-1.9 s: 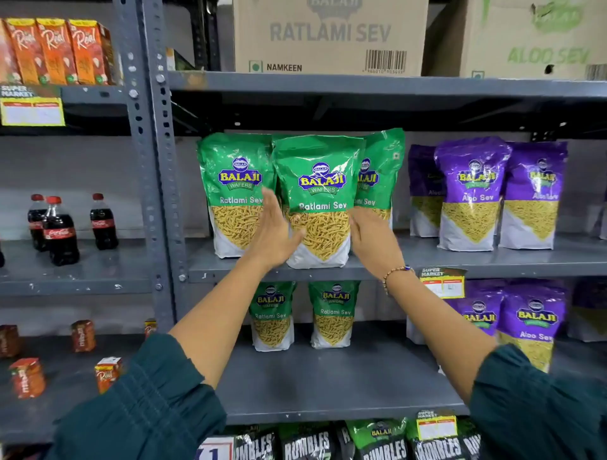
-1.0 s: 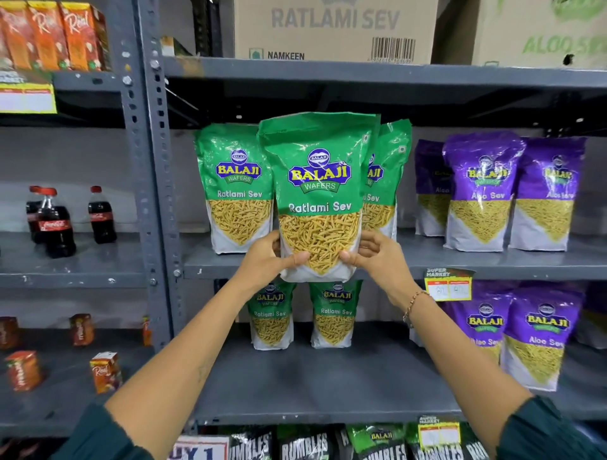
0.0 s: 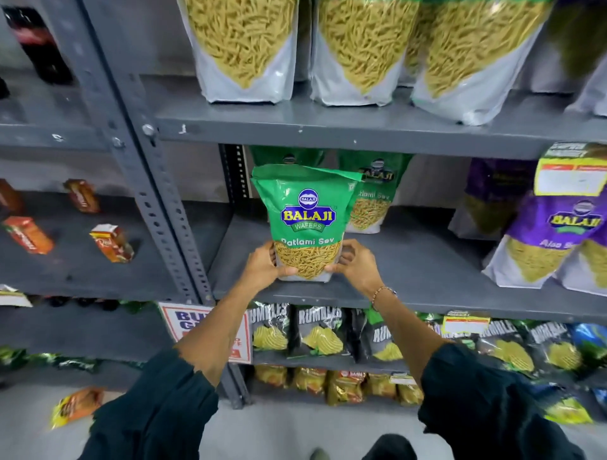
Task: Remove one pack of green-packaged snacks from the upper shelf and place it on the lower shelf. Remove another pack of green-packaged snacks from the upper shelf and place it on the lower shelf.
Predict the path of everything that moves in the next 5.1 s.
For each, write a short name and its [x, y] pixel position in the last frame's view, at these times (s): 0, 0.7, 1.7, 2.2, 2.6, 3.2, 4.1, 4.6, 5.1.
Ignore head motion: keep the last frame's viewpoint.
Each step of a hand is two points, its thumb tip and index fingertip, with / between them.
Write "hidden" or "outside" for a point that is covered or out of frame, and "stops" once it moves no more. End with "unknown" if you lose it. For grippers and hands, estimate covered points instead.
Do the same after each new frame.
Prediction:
green Balaji Ratlami Sev pack: [479, 43] [479, 43] [479, 43] outside outside [444, 222] [405, 223] [411, 221] [411, 221]
left hand: [299, 275]/[288, 249] [300, 258]/[291, 234] [419, 69]/[419, 52] [486, 33]/[442, 60] [538, 52]/[519, 65] [422, 288]/[393, 243] [393, 256]/[379, 238] [375, 239]/[375, 237] [350, 56]/[319, 32]
right hand: [325, 271]/[336, 251] [323, 255]/[333, 236] [509, 67]/[529, 61] [505, 67]/[556, 38] [584, 97]/[606, 67] [436, 301]/[446, 261] [404, 268]/[410, 248] [418, 277]/[424, 278] [425, 49]/[426, 39]

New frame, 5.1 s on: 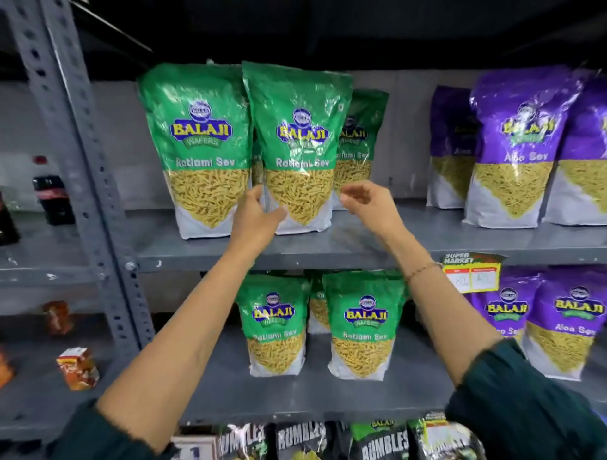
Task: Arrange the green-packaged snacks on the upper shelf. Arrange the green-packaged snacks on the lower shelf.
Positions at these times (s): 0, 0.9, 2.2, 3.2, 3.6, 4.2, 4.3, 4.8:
green Balaji Ratlami Sev pack: [274, 324] [274, 324] [274, 324] [274, 324] [274, 324] [273, 318] [266, 320] [245, 323]
green Balaji Ratlami Sev pack: [300, 148] [356, 149] [354, 216] stops
green Balaji Ratlami Sev pack: [201, 150] [201, 150] [218, 152] [234, 222] stops
left hand: [287, 205]/[266, 189] [354, 210]/[317, 195] [220, 224]/[196, 205] [220, 228]/[216, 221] [258, 353]/[236, 330] [265, 372]/[251, 354] [258, 375]/[245, 355] [239, 380]/[229, 354]
right hand: [339, 198]/[340, 190] [363, 204]/[365, 197] [244, 220]/[262, 216] [276, 228]/[273, 224] [311, 353]/[314, 349] [292, 373]/[303, 349] [284, 374]/[297, 351] [264, 376]/[279, 350]

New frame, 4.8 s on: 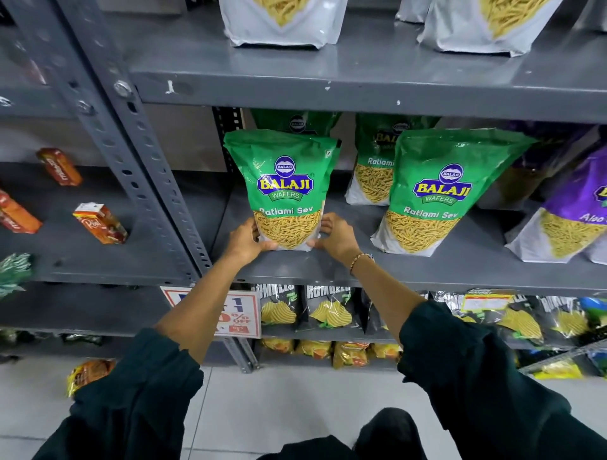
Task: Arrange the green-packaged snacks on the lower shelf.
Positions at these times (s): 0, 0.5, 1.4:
green Balaji Ratlami Sev pack: [438, 193] [438, 193] [412, 193]
left hand: [278, 249]/[265, 223] [364, 265]/[353, 247] [375, 251]/[355, 239]
right hand: [306, 247]/[321, 223] [415, 264]/[418, 264] [407, 253]/[413, 240]

